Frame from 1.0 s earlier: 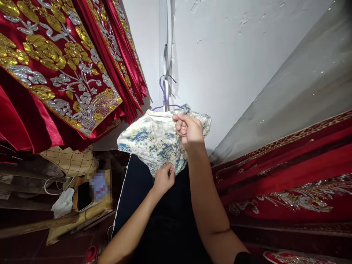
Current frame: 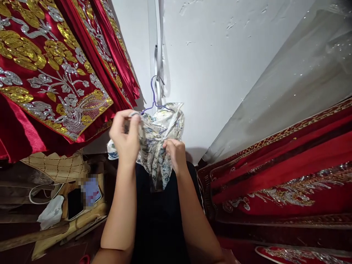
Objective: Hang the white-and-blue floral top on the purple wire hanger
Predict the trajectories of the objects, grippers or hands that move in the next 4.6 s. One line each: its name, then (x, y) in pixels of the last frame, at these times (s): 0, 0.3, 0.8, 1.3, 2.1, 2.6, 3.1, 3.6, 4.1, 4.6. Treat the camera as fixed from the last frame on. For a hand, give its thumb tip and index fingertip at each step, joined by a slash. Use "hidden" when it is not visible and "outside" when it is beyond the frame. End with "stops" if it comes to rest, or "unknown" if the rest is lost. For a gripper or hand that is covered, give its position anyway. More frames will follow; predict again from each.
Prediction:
white-and-blue floral top: (156, 142) (162, 139) (163, 139) (165, 143) (164, 156) (174, 171) (157, 162) (155, 160) (154, 155) (163, 159)
purple wire hanger: (155, 114) (155, 114) (155, 114) (155, 114) (155, 114) (155, 114) (155, 114) (155, 114) (161, 119) (162, 120)
left hand: (138, 116)/(137, 116) (110, 131)/(110, 138) (115, 125)/(114, 126) unknown
right hand: (166, 142)/(165, 149) (157, 150)/(153, 155) (159, 151)/(157, 157) (158, 153)/(157, 158) (167, 147)/(161, 156) (176, 164)/(174, 165) (165, 128)/(162, 131) (174, 139)/(182, 143) (175, 141)/(183, 144) (193, 146)/(193, 123)

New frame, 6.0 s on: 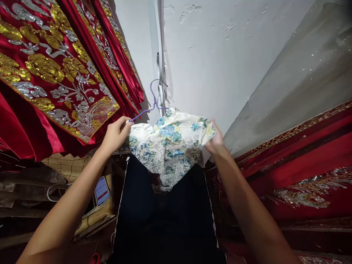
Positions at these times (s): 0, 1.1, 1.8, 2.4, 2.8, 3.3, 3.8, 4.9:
white-and-blue floral top: (169, 144) (132, 197) (160, 146) (155, 148) (155, 148) (156, 148) (161, 150) (160, 147)
left hand: (132, 125)/(133, 124) (150, 127)/(154, 155) (138, 147)/(140, 145) (151, 163)/(154, 160) (152, 165)/(158, 161) (151, 166)/(155, 160) (144, 164)/(131, 158) (171, 149)/(166, 138)
right hand: (216, 117)/(198, 122) (180, 138)/(180, 142) (209, 117)/(205, 119) (156, 159)/(159, 172) (166, 151)/(167, 164) (168, 153)/(171, 161) (168, 158)/(170, 167) (175, 121)/(172, 127)

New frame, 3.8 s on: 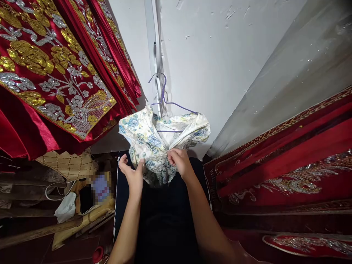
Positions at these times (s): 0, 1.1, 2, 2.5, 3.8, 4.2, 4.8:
white-and-blue floral top: (161, 144) (160, 140) (161, 142) (157, 140) (165, 168) (172, 155) (153, 159)
left hand: (144, 159)/(130, 153) (171, 143)/(165, 132) (173, 109)/(173, 114) unknown
right hand: (168, 152)/(170, 161) (176, 113)/(172, 120) (174, 117)/(173, 126) (162, 151)/(162, 158) (169, 150)/(160, 153) (187, 127)/(188, 119) (172, 130)/(175, 136)

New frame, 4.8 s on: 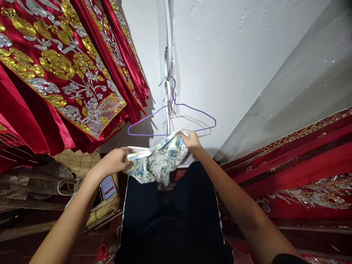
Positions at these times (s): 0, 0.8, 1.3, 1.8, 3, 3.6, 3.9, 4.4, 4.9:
white-and-blue floral top: (159, 161) (173, 153) (185, 148) (178, 146) (155, 177) (169, 140) (171, 145) (169, 138) (173, 140)
purple wire hanger: (173, 119) (173, 117) (173, 113) (170, 114) (140, 162) (168, 108) (168, 117) (168, 108) (168, 108)
left hand: (132, 162)/(131, 161) (136, 127)/(146, 120) (133, 118)/(135, 119) (138, 121)/(139, 123) (132, 159)/(134, 166) (165, 146)/(167, 137) (175, 161)/(173, 169) (178, 163)/(171, 160) (169, 117)/(155, 115)
right hand: (180, 133)/(182, 138) (207, 136)/(221, 116) (226, 119)/(213, 128) (236, 115)/(208, 122) (185, 146)/(180, 152) (220, 110)/(213, 118) (221, 125)/(214, 127) (170, 169)/(172, 169) (169, 161)/(174, 166)

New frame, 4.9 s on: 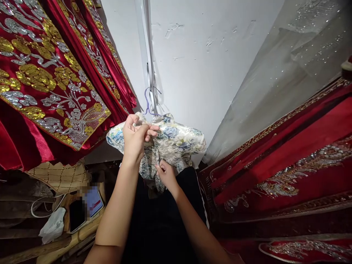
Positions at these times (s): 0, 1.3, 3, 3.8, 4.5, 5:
white-and-blue floral top: (158, 147) (157, 150) (165, 156) (147, 177) (154, 188) (155, 176)
left hand: (151, 125)/(138, 124) (153, 137)/(152, 138) unknown
right hand: (156, 167)/(161, 172) (157, 132)/(158, 133) (213, 157)/(210, 163) (164, 161)/(160, 162) (149, 174)/(147, 180) (161, 162)/(159, 164)

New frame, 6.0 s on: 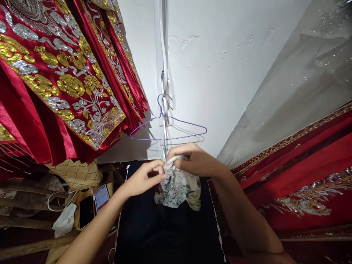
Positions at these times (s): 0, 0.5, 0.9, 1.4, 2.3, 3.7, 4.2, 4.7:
white-and-blue floral top: (179, 183) (183, 179) (162, 170) (165, 170) (167, 162) (176, 159) (179, 157) (173, 154)
left hand: (165, 177)/(168, 170) (169, 184)/(167, 184) (141, 166)/(145, 168) (133, 159)/(138, 162) (137, 139)/(143, 132) (137, 128)/(140, 129) (139, 129)/(141, 132) (137, 134)/(137, 137)
right hand: (178, 158)/(171, 164) (187, 149)/(179, 150) (175, 138)/(171, 137) (184, 148)/(191, 152) (196, 141)/(209, 122) (205, 144)/(201, 143) (206, 125)/(201, 128) (214, 128)/(200, 127)

